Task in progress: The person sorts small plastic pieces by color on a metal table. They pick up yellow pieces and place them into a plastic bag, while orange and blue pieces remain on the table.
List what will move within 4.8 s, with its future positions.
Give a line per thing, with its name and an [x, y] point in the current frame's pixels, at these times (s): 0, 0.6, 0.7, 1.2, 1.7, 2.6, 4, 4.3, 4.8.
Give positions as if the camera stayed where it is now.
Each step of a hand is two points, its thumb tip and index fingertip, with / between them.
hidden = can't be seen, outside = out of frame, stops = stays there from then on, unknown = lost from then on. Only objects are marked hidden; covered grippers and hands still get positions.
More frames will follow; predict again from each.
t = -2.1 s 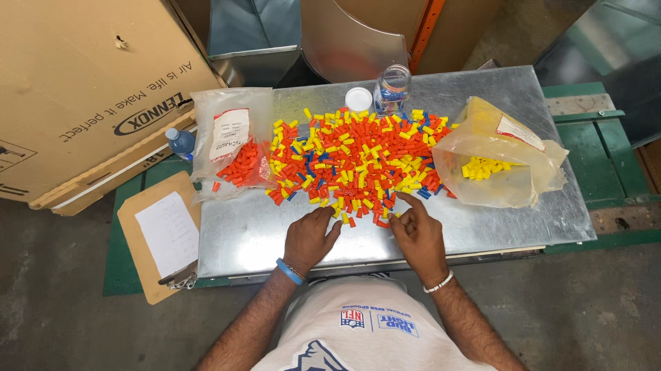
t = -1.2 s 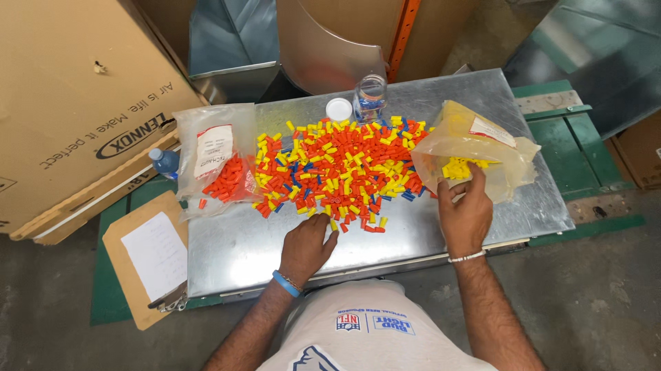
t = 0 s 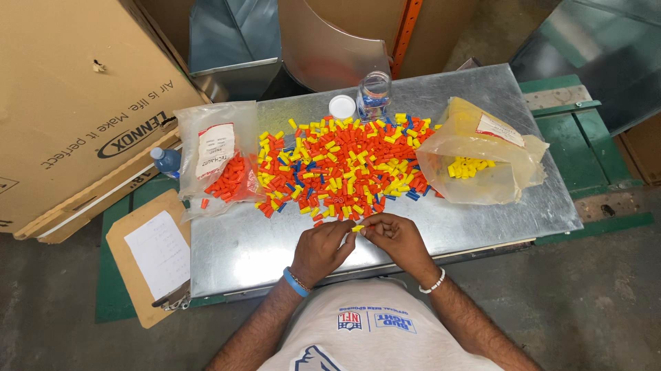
yellow plastic wire nut: hidden [332, 210] [332, 210] [337, 212] [379, 206] hidden hidden hidden hidden
yellow plastic wire nut: hidden hidden hidden hidden hidden hidden [315, 215] [315, 213] [358, 220]
left hand: [351, 233]/[354, 225] [329, 217]/[329, 205] [331, 220]/[328, 206] [336, 218]/[334, 208] [344, 222]/[341, 207] [355, 232]/[359, 227] [307, 220]/[308, 215] [312, 221]/[311, 217] [353, 224]/[353, 222]
right hand: [365, 233]/[361, 224] [409, 207]/[426, 185] [400, 214]/[412, 191] [370, 226]/[373, 205] [378, 212]/[380, 202] [364, 235]/[358, 231] [414, 200]/[398, 203] [383, 213]/[372, 215] [356, 229]/[354, 210]

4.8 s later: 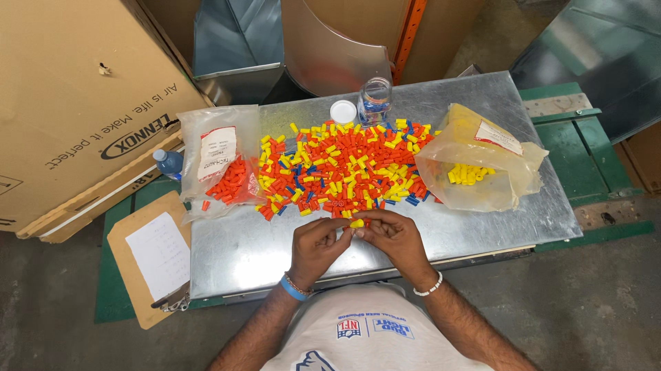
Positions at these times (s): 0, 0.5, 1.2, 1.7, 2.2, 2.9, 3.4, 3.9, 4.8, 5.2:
yellow plastic wire nut: hidden hidden [306, 215] [335, 216] [383, 215] hidden hidden hidden hidden hidden
orange plastic wire nut: hidden hidden hidden hidden hidden hidden hidden [315, 231] [316, 232] [233, 169]
left hand: [352, 228]/[351, 225] [326, 216]/[327, 210] [305, 220]/[305, 212] [334, 224]/[333, 213] [353, 228]/[353, 224] [340, 239]/[351, 233] [334, 242]/[341, 239] [285, 209]/[286, 198] [319, 234]/[312, 238] [244, 174]/[233, 170]
right hand: [355, 233]/[353, 214] [452, 181]/[422, 190] [382, 211]/[380, 221] [350, 231]/[346, 216] [386, 221]/[382, 212] [392, 217]/[380, 222] [366, 233]/[362, 226] [369, 223]/[368, 225] [361, 228]/[362, 224] [363, 232]/[362, 227]

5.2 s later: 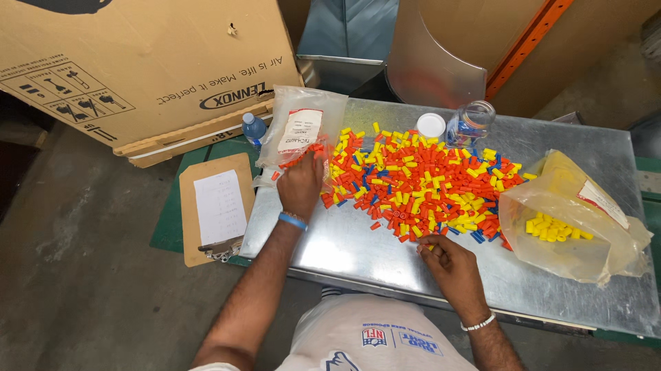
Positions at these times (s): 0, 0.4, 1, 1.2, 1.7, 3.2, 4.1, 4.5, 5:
orange plastic wire nut: [375, 226] [376, 224] [317, 149] [321, 148] hidden hidden hidden hidden hidden
left hand: [321, 158]/[312, 151] [378, 224]/[368, 220] [323, 157]/[315, 157] [325, 157]/[319, 154] [399, 250]/[401, 244] [354, 209]/[354, 204] [362, 214]/[359, 208] [314, 162]/[311, 155] [313, 169]/[313, 161]
right hand: [420, 251]/[420, 245] [429, 254]/[428, 248] [431, 251]/[430, 244] [438, 245]/[436, 239] [439, 263]/[437, 255] [445, 253]/[445, 245] [435, 258]/[433, 246] [433, 250]/[431, 239] [435, 249]/[432, 238]

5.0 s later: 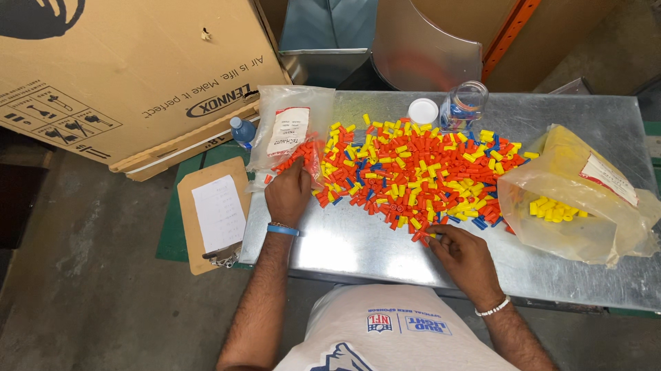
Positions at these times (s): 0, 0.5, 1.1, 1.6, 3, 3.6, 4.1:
left hand: [303, 170]/[303, 161] [372, 215]/[371, 212] [373, 217]/[372, 212] [302, 161]/[298, 155] [300, 167]/[292, 169] [325, 208]/[319, 199] [306, 186]/[298, 184]
right hand: [432, 241]/[429, 229] [434, 240]/[432, 231] [432, 243]/[429, 233] [434, 248]/[431, 238] [428, 247]/[426, 238] [424, 244]/[420, 235] [418, 240]/[416, 233]

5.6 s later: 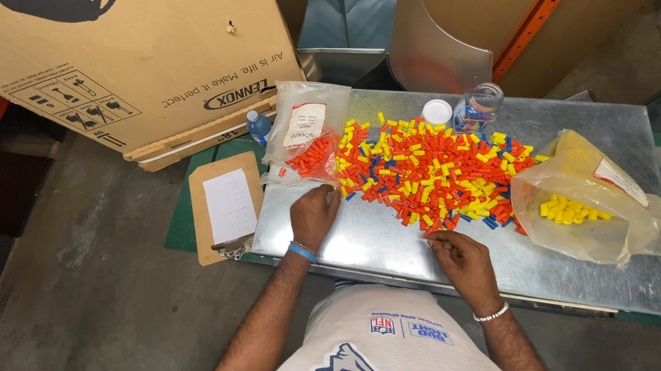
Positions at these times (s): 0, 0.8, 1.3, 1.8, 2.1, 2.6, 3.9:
blue plastic wire nut: [350, 196] [350, 196] [350, 196] [363, 199] hidden hidden hidden
left hand: [338, 192]/[331, 192] [323, 169]/[314, 164] [363, 205]/[353, 199] [362, 204]/[356, 207] [448, 128]/[439, 118] [425, 144]/[418, 138] [499, 229]/[494, 222]
right hand: [431, 246]/[429, 237] [433, 248]/[431, 240] [444, 250]/[442, 242] [454, 251]/[453, 243] [458, 251]/[456, 243] [451, 251]/[450, 244] [480, 252]/[479, 247]

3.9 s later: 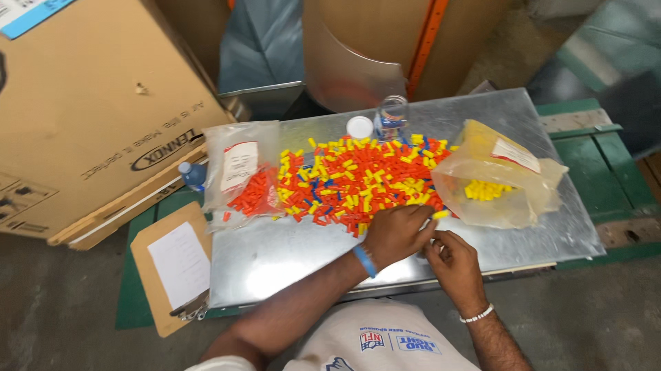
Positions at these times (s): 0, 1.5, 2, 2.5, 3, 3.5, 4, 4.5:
orange plastic wire nut: hidden hidden hidden hidden hidden [383, 251] [278, 201] hidden
left hand: [435, 222]/[430, 216] [446, 212]/[434, 219] [391, 241]/[385, 238] [394, 235]/[392, 234] [435, 206]/[432, 200] [314, 233]/[314, 236] [286, 244]/[283, 253] [289, 244]/[287, 254]
right hand: [428, 246]/[426, 241] [449, 253]/[447, 246] [438, 255]/[436, 248] [444, 256]/[442, 251] [429, 256]/[428, 245] [383, 258]/[383, 250] [279, 205]/[280, 195] [315, 201]/[314, 191]

